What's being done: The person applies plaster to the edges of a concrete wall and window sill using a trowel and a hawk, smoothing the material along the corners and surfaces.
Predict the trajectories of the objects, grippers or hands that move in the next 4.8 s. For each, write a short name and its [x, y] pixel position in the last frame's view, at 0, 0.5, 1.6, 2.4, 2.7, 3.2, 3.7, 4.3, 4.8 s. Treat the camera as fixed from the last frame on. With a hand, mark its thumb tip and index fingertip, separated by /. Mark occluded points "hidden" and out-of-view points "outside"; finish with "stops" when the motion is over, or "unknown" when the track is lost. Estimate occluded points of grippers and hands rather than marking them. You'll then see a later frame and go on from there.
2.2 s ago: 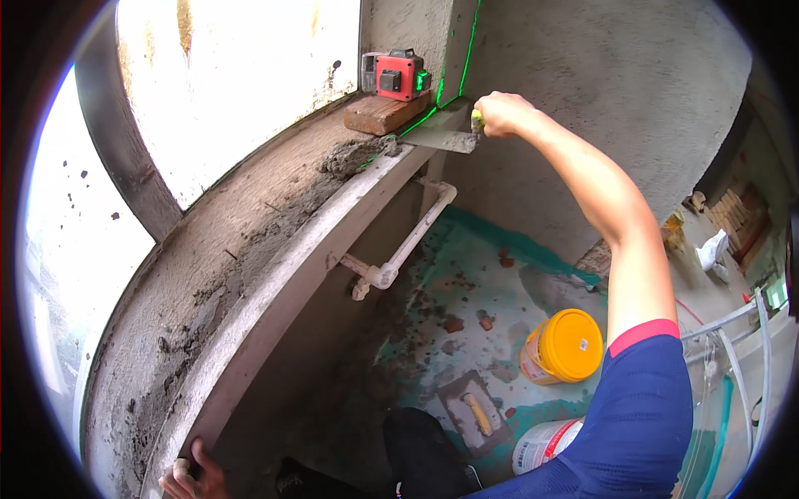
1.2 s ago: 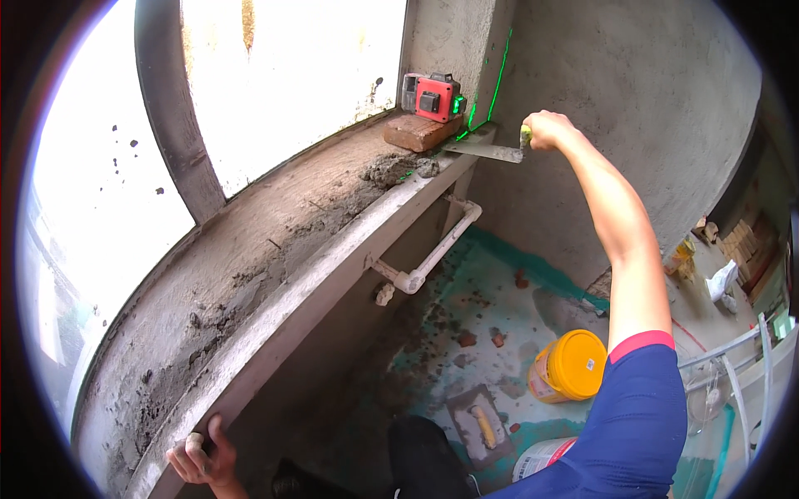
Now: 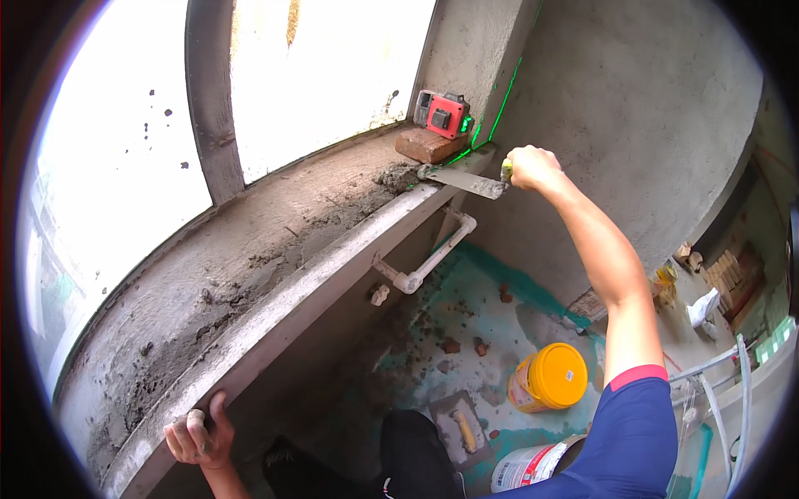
steel trowel with yellow-green handle: [474, 183] [470, 186] [435, 217] [484, 256] [470, 222] [459, 224] [514, 221] [492, 211] [489, 212]
right hand: [525, 175]/[524, 172] [513, 181]/[509, 176] [494, 212]/[487, 210] [471, 280]/[472, 286] [454, 232]/[459, 238] [442, 244]/[444, 248] [498, 240]/[498, 241] [499, 226]/[499, 222] [497, 235]/[495, 229]

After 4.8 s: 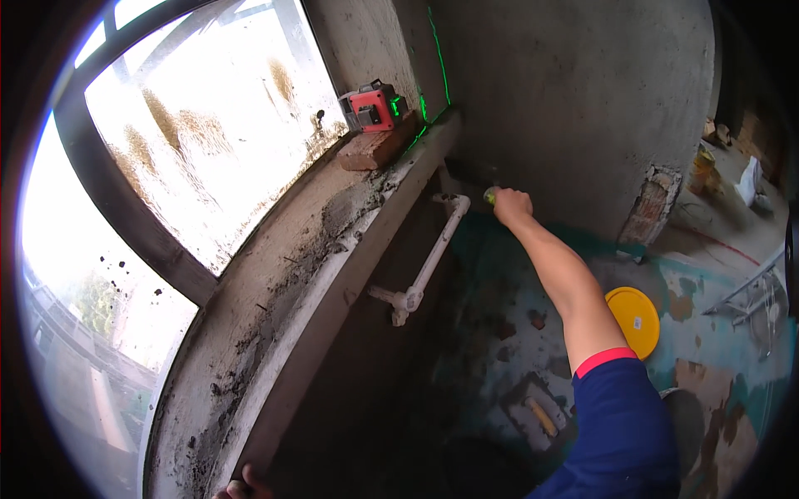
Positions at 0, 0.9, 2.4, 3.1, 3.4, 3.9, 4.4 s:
steel trowel with yellow-green handle: [481, 181] [509, 166] [382, 112] [360, 171] [329, 217] [325, 213] [386, 196]
right hand: [499, 202]/[496, 196] [509, 201]/[515, 195] [436, 189]/[441, 156] [406, 196]/[408, 175] [397, 241]/[385, 213] [384, 231]/[389, 202] [406, 177]/[435, 185]

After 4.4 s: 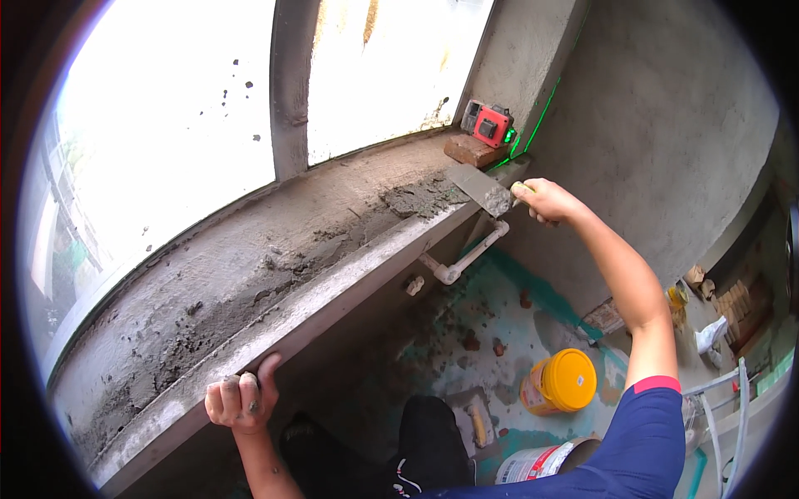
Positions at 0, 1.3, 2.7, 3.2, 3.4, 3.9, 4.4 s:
steel trowel with yellow-green handle: [487, 192] [462, 212] [394, 189] [397, 165] [391, 245] [416, 223] [418, 233]
right hand: [512, 190]/[521, 206] [491, 215]/[504, 226] [453, 227]/[448, 205] [459, 218]/[465, 196] [448, 236]/[459, 229] [460, 211]/[472, 231] [463, 226]/[475, 236]

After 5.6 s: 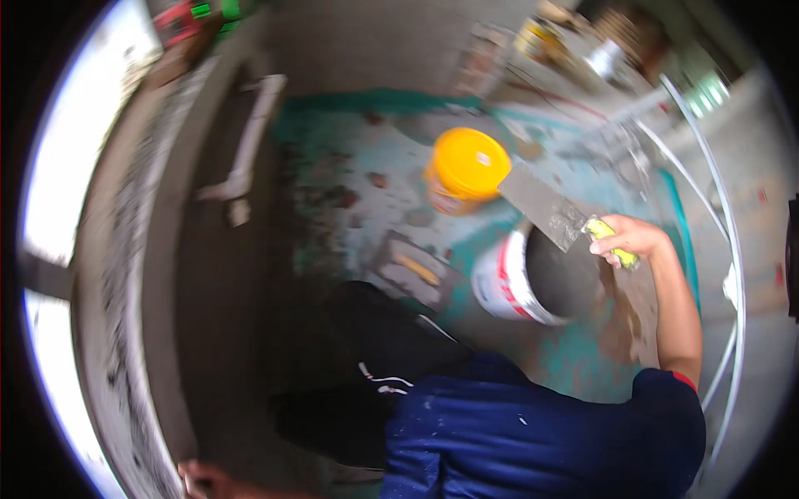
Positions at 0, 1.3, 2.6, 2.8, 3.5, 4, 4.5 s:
steel trowel with yellow-green handle: [556, 216] [458, 209] [138, 349] [110, 247] [134, 462] [142, 464] hidden
left hand: [175, 467]/[194, 478] [191, 452]/[208, 464] [207, 451]/[207, 457] [206, 451]/[206, 456] [207, 448]/[210, 457] stops
right hand: [593, 241]/[596, 240] [533, 257]/[520, 236] [133, 331]/[174, 314] [119, 223]/[168, 216] [136, 465]/[141, 425] [160, 441]/[133, 436] [116, 457]/[104, 430]

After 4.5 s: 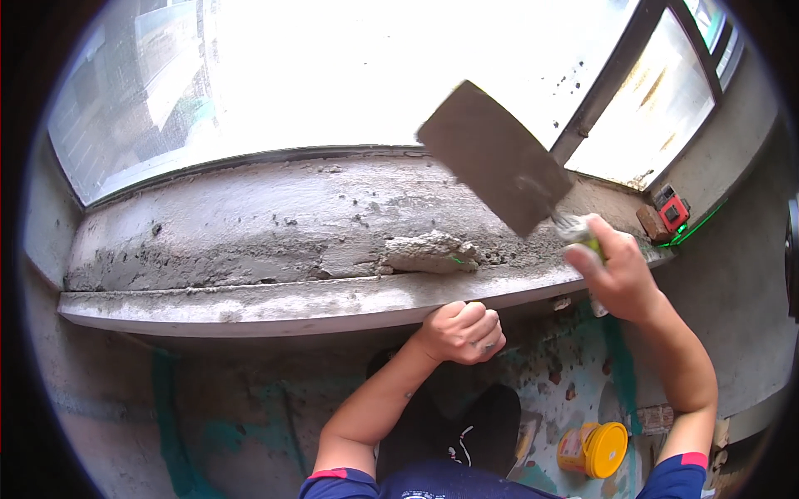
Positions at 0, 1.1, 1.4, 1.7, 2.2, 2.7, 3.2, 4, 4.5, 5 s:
steel trowel with yellow-green handle: [509, 172] [516, 262] [615, 274] [627, 273] [594, 267] [574, 271] [639, 289] [499, 271] [346, 260] [367, 169]
left hand: [495, 321]/[486, 331] [489, 330]/[481, 334] [487, 327]/[486, 327] [479, 322]/[479, 323] [480, 324]/[477, 326] [481, 328]/[478, 330] [485, 332]/[479, 332] [485, 344]/[483, 338] stops
right hand: [569, 249]/[576, 242] [577, 270]/[584, 287] [655, 287]/[656, 307] [656, 282]/[646, 303] [629, 286]/[625, 307] [616, 288]/[607, 310] [656, 314]/[653, 323] [557, 330]/[557, 330] [445, 304]/[457, 304] [467, 287]/[478, 242]

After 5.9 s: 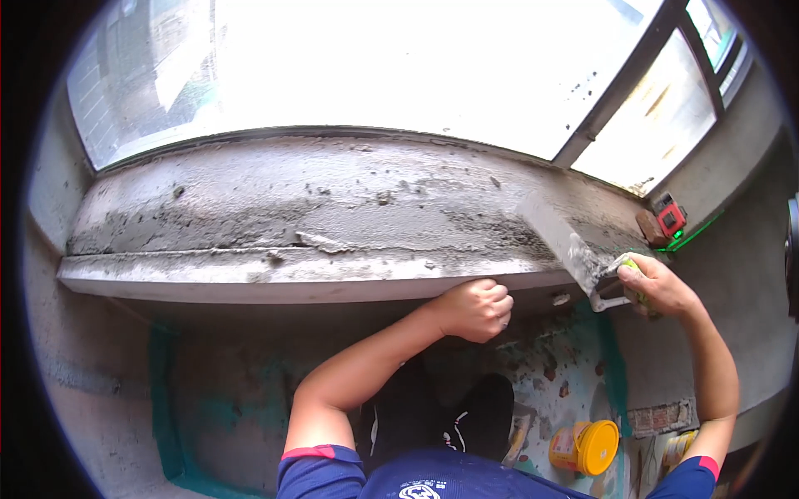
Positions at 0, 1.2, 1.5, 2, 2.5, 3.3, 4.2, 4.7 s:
steel trowel with yellow-green handle: [572, 252] [359, 244] [321, 230] [560, 262] [642, 284] [358, 266] [262, 186] [256, 233]
left hand: [496, 320]/[490, 316] [499, 323]/[493, 316] [508, 323]/[501, 318] [494, 320]/[485, 317] [492, 318]/[483, 318] [509, 314]/[516, 309] [513, 295]/[510, 290] [509, 325]/[505, 316]
right hand: [622, 270]/[623, 280] [454, 275]/[476, 282] [394, 242]/[425, 229] [605, 286]/[610, 291] [646, 301]/[648, 310] [429, 333]/[450, 315] [357, 260]/[348, 221] [310, 223]/[360, 229]

